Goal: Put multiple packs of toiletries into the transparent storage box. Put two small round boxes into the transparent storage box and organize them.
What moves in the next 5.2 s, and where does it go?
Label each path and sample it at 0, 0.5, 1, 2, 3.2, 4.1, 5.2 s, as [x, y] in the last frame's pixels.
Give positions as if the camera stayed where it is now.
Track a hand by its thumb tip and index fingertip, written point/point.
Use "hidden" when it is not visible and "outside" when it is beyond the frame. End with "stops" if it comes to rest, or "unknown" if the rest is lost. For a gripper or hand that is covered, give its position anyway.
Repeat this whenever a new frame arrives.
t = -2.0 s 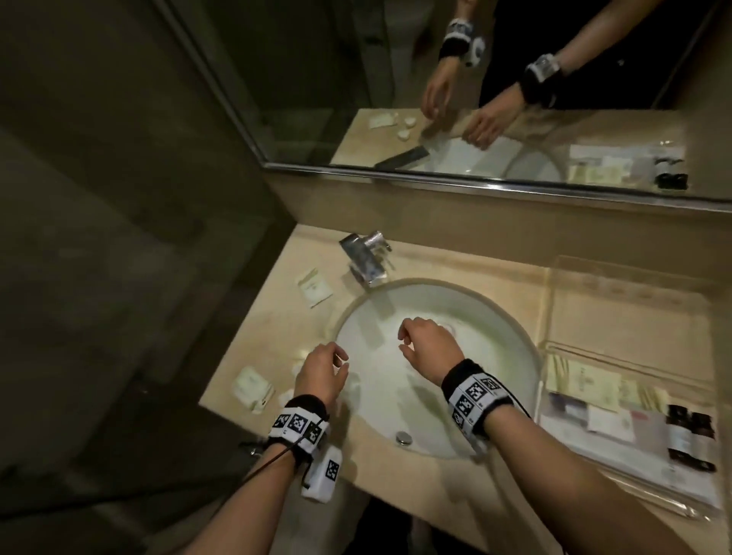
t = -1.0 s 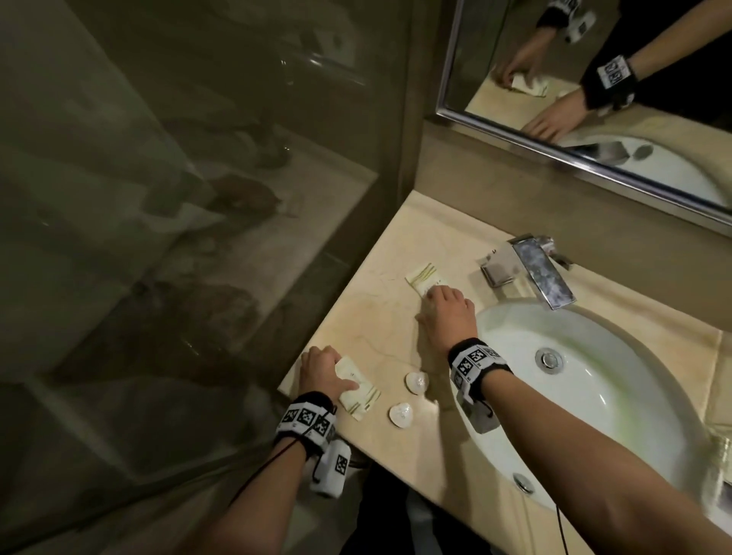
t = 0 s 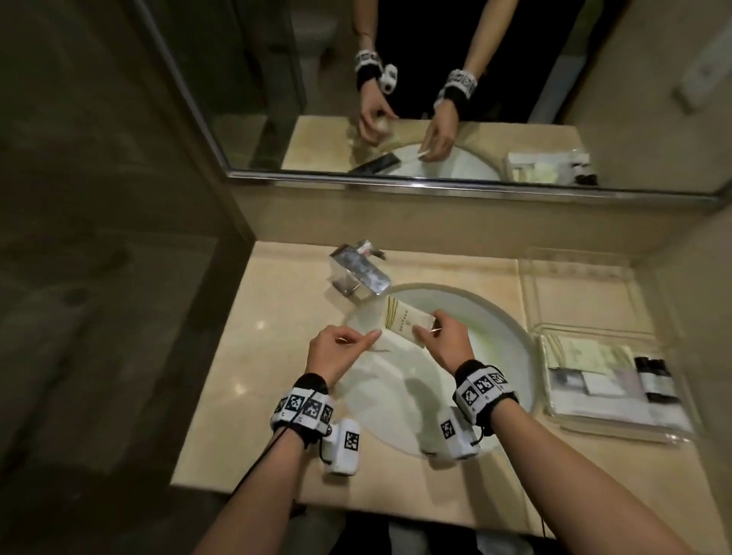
pale yellow striped toiletry packet: [364, 346] [492, 355] [530, 365] [595, 396] [588, 402] stops
pale yellow striped toiletry packet: [408, 320] [564, 359] [573, 397] hidden hidden hidden hidden
left hand: [377, 333]/[364, 342] [485, 362]/[472, 341] [520, 366]/[506, 350] [566, 388]/[562, 379] [584, 416]/[581, 382] [583, 410]/[583, 382] [307, 455]/[289, 434]
right hand: [415, 328]/[423, 322] [592, 369]/[596, 363] [606, 405]/[617, 396] [614, 392]/[618, 386] [607, 400]/[628, 396] [623, 395]/[636, 395] [316, 415]/[300, 396]

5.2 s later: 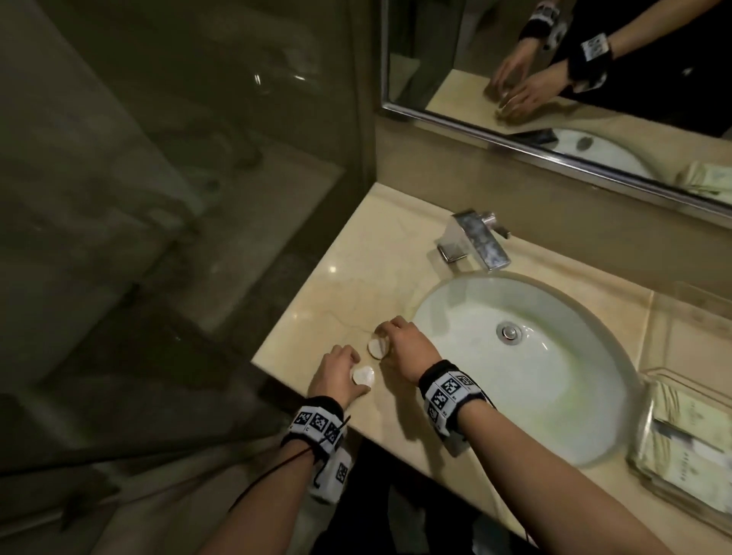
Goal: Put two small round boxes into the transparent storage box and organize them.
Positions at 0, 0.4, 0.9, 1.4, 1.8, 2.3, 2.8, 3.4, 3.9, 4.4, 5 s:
small round white box: [363, 375] [365, 362] [544, 362] outside outside outside outside outside outside outside outside
small round white box: [379, 346] [387, 345] [608, 377] outside outside outside outside outside outside outside outside
left hand: [369, 389]/[359, 364] [373, 378]/[368, 360] [540, 377]/[542, 354] outside outside outside outside [730, 440]/outside [711, 434]/[718, 413] outside outside
right hand: [389, 358]/[379, 336] [388, 360]/[385, 343] [585, 391]/[595, 368] outside outside outside outside outside outside outside outside

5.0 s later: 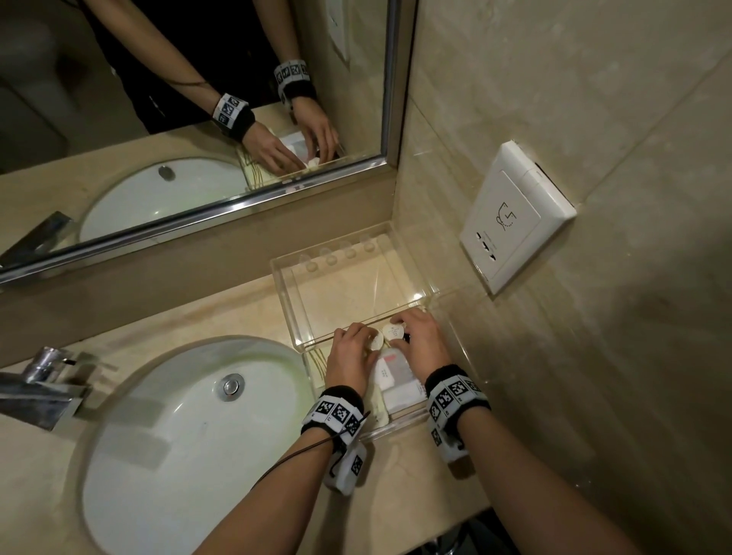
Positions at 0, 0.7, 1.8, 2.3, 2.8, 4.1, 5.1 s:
left hand: [378, 349]/[378, 334] [336, 381]/[336, 361] [380, 409]/[376, 383] [408, 390]/[409, 371] [415, 378]/[421, 351] [371, 365]/[372, 333] [373, 423]/[367, 390]
right hand: [391, 346]/[391, 325] [385, 375]/[384, 362] [415, 372]/[422, 372] [412, 361]/[406, 351] [436, 366]/[434, 343] [391, 342]/[397, 324] [399, 400]/[401, 392]

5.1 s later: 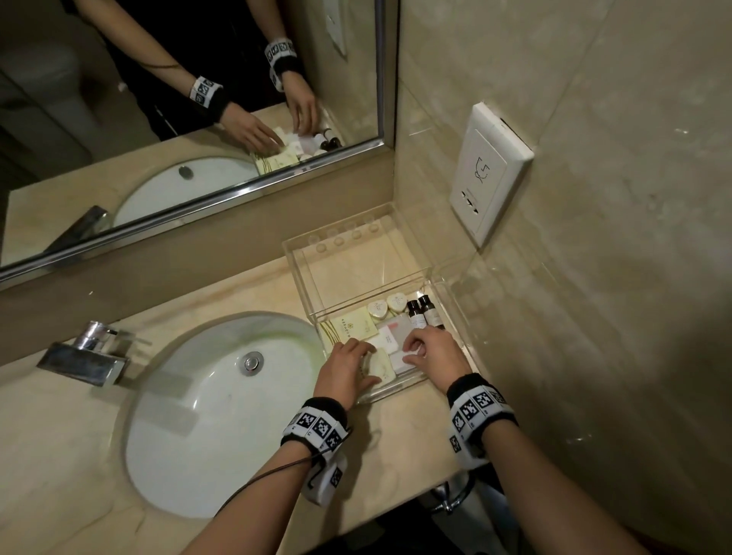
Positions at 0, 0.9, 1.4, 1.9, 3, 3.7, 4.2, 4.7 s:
transparent storage box drawer: [387, 343] [387, 343] [387, 343] [387, 343] [388, 343] [388, 336] [385, 332] [383, 328]
left hand: [381, 379]/[374, 351] [346, 365]/[338, 336] [369, 376]/[380, 355] [384, 379]/[391, 364] [344, 404]/[339, 398] [340, 393]/[341, 387] [334, 386]/[334, 380] [334, 382]/[333, 374]
right hand: [404, 360]/[406, 352] [347, 355]/[348, 326] [412, 356]/[410, 344] [415, 366]/[414, 354] [425, 372]/[431, 373] [422, 362]/[431, 358] [420, 359]/[428, 354] [416, 355]/[423, 348]

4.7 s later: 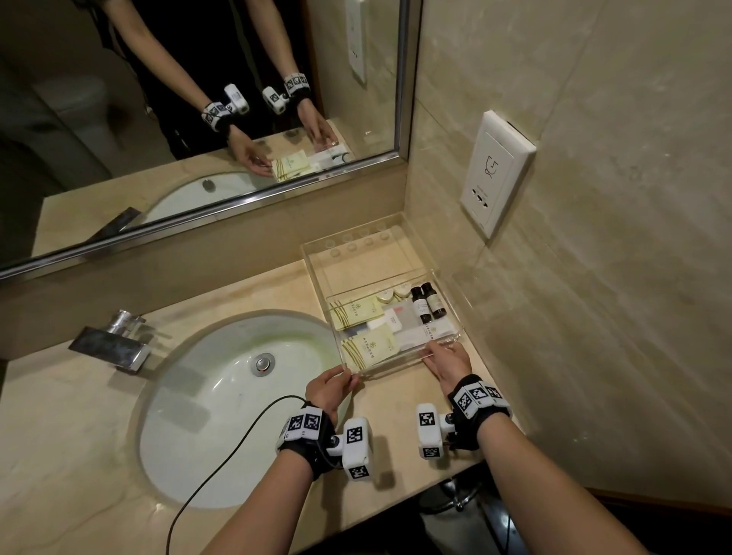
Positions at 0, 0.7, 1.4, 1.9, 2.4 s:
transparent storage box drawer: [395, 325] [386, 304] [386, 298] [379, 282] [371, 269]
left hand: [349, 372]/[347, 367] [340, 348]/[333, 348] [372, 337]/[380, 314] [363, 323]/[365, 303] [349, 323]/[351, 316]
right hand: [427, 350]/[434, 343] [418, 324]/[420, 326] [408, 333]/[412, 331] [402, 313]/[402, 312] [395, 304]/[391, 304]

